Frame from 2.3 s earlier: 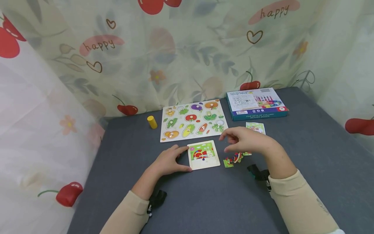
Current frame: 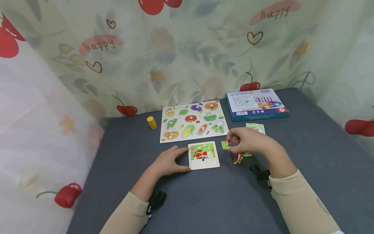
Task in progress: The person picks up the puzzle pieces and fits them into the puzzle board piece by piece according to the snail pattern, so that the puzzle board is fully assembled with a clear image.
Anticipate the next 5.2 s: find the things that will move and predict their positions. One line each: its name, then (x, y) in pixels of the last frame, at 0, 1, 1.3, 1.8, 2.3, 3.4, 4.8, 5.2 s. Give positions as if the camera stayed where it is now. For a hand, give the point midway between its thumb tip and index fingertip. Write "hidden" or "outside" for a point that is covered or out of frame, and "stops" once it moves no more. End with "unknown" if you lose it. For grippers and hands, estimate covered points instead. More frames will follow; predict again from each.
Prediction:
green corner puzzle piece: (226, 144) (223, 133) (212, 138) (201, 146) (199, 155) (195, 162) stops
right hand: (227, 145) (224, 136) (214, 140) (203, 148) (198, 157) (194, 160) (198, 149) (210, 141)

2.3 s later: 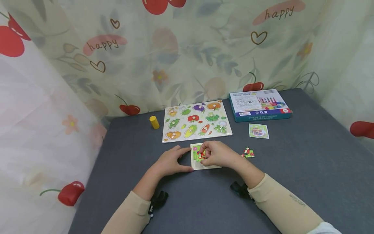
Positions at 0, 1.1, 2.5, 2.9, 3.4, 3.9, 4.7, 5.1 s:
green corner puzzle piece: (201, 155) (198, 162) stops
right hand: (201, 157) (196, 160) (201, 150) (213, 141) (230, 140) (239, 145) (240, 156) (237, 155)

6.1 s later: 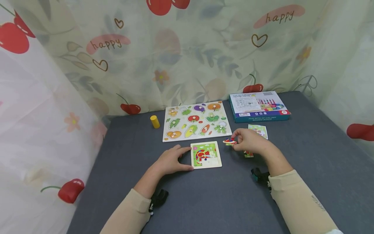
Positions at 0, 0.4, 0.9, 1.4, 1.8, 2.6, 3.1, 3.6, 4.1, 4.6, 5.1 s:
red and purple snail shell puzzle piece: (230, 142) (228, 134) (220, 136) (208, 148) (204, 155) (205, 160) stops
right hand: (231, 143) (230, 135) (223, 138) (210, 149) (207, 156) (208, 159) (202, 161) (201, 158) (204, 147) (216, 134) (233, 127)

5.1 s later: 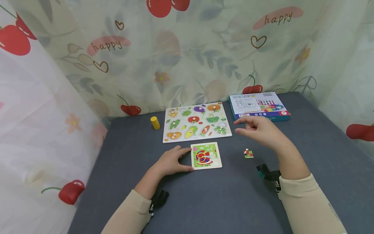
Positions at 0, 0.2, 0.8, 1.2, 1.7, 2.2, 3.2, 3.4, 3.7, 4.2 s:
green, red and white puzzle piece: (248, 153) (248, 153) (248, 153) (248, 153) (247, 153) (247, 148) (242, 135) (238, 137) (228, 142) (216, 151)
right hand: (233, 128) (240, 130) (249, 140) (250, 151) (247, 153) (247, 148) (244, 137) (240, 139) (231, 143) (219, 151)

